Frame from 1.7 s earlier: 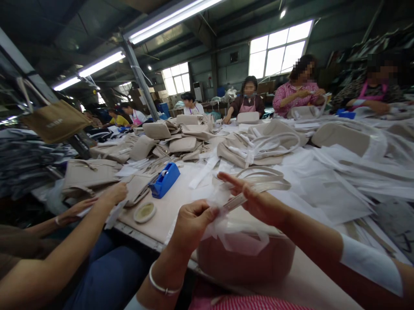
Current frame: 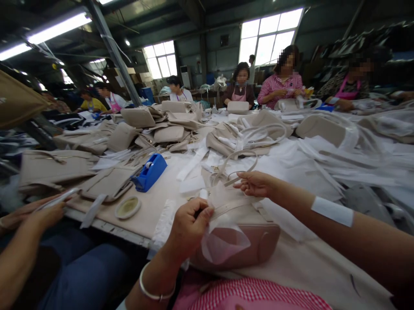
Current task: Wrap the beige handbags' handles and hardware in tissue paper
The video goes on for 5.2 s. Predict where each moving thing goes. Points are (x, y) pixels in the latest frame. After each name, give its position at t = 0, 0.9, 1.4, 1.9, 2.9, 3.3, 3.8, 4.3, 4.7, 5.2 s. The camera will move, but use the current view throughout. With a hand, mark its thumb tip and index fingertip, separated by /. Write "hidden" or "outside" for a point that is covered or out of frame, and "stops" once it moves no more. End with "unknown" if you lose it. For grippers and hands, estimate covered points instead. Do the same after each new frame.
beige handbag: (238, 231) (239, 227) (241, 227) (240, 235) (239, 233) (239, 235) (239, 233) (243, 236) (241, 247) (244, 244)
long white tissue strip: (223, 239) (219, 239) (220, 235) (222, 231) (221, 234) (222, 234) (215, 240) (214, 230) (221, 229) (224, 223)
left hand: (212, 208)/(212, 217) (197, 194)/(204, 200) (201, 196)/(203, 204) (213, 194)/(204, 182) (211, 197)/(211, 203) (213, 195)/(214, 201) (206, 187)/(213, 195) (201, 178)/(204, 187) (206, 175)/(210, 183) (207, 174)/(214, 178)
right hand: (237, 175)/(239, 179) (243, 150)/(247, 153) (231, 176)/(228, 180) (220, 176)/(214, 183) (248, 152)/(239, 159) (223, 177)/(212, 179) (214, 155)/(208, 172) (228, 173)/(229, 198) (213, 203)/(221, 215) (221, 199)/(224, 199)

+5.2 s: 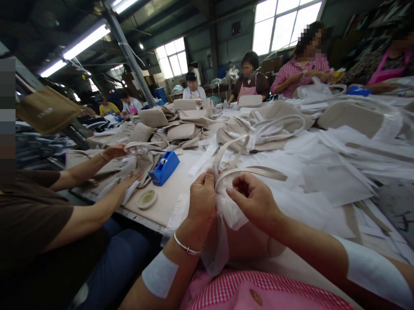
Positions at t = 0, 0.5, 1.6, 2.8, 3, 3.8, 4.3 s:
beige handbag: (249, 234) (250, 239) (254, 236) (252, 225) (251, 229) (222, 238) (238, 214)
long white tissue strip: (230, 214) (222, 232) (227, 235) (223, 220) (214, 223) outside outside
left hand: (213, 168)/(221, 172) (220, 170)/(224, 179) (225, 172)/(229, 179) (225, 191)/(225, 190) (219, 180)/(222, 181) outside outside
right hand: (227, 191)/(230, 192) (224, 200)/(222, 209) (229, 193)/(232, 202) (244, 160)/(229, 161) (223, 182)/(207, 176) (166, 191)/(156, 200) (158, 263)/(157, 270)

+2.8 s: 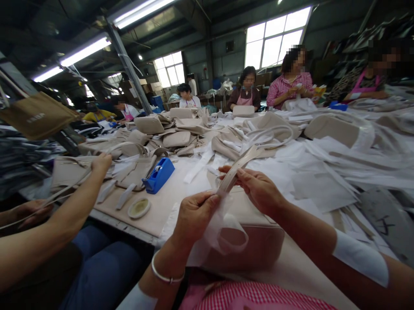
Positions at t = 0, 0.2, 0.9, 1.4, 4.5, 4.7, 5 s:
beige handbag: (245, 232) (244, 236) (216, 246) (232, 222) (235, 224) stops
long white tissue strip: (217, 228) (208, 231) outside outside (194, 204) (194, 204) (191, 210)
left hand: (218, 198)/(219, 197) (213, 188)/(216, 189) outside outside (218, 165)/(217, 171) (214, 171)/(214, 181) (215, 176)/(214, 186)
right hand: (237, 168)/(223, 169) (216, 190)/(201, 184) (160, 199)/(150, 208) (149, 276)/(148, 285) (211, 173)/(212, 176) (214, 167)/(216, 171) (212, 171)/(213, 177)

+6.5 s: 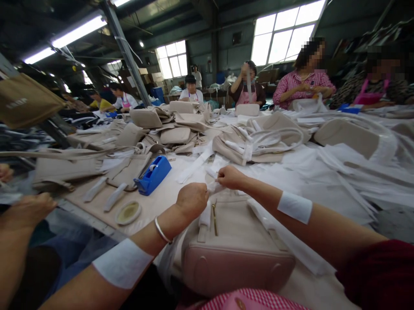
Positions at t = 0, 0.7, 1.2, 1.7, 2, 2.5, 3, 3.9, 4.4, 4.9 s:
long white tissue strip: (184, 220) (186, 224) (185, 218) (186, 219) (193, 219) (194, 216) (193, 212) (197, 206) (199, 208) (195, 207)
left hand: (208, 192)/(205, 197) (208, 202)/(201, 207) (206, 197)/(198, 203) (209, 201)/(203, 205) (208, 207)/(202, 211) (210, 180)/(213, 177) (204, 192)/(210, 191) (218, 191)/(221, 192) (228, 194)/(224, 193) (216, 189)/(209, 190)
right hand: (216, 181)/(220, 182) (224, 178)/(225, 180) (218, 177)/(219, 179) (218, 174)/(219, 179) (224, 185)/(230, 188) (229, 194)/(234, 196) (237, 195)/(240, 196) (232, 188)/(234, 190) (234, 190)/(234, 190) (236, 191)/(234, 191)

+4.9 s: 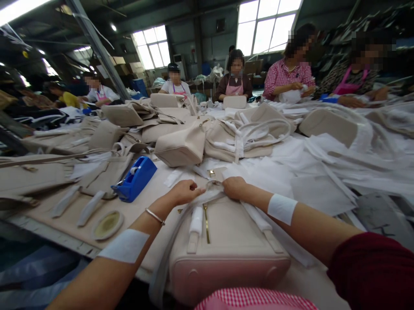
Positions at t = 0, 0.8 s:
beige handbag: (228, 243) (229, 263)
long white tissue strip: (184, 211) (176, 228)
right hand: (227, 190)/(225, 189) (197, 188)/(196, 189)

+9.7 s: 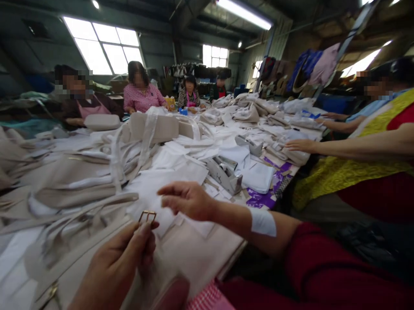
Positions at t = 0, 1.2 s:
beige handbag: (110, 271) (58, 286)
small white tissue sheet: (201, 224) (192, 209)
left hand: (150, 231)/(151, 229) (108, 238)/(125, 234)
right hand: (163, 203)/(157, 198) (195, 197)/(189, 191)

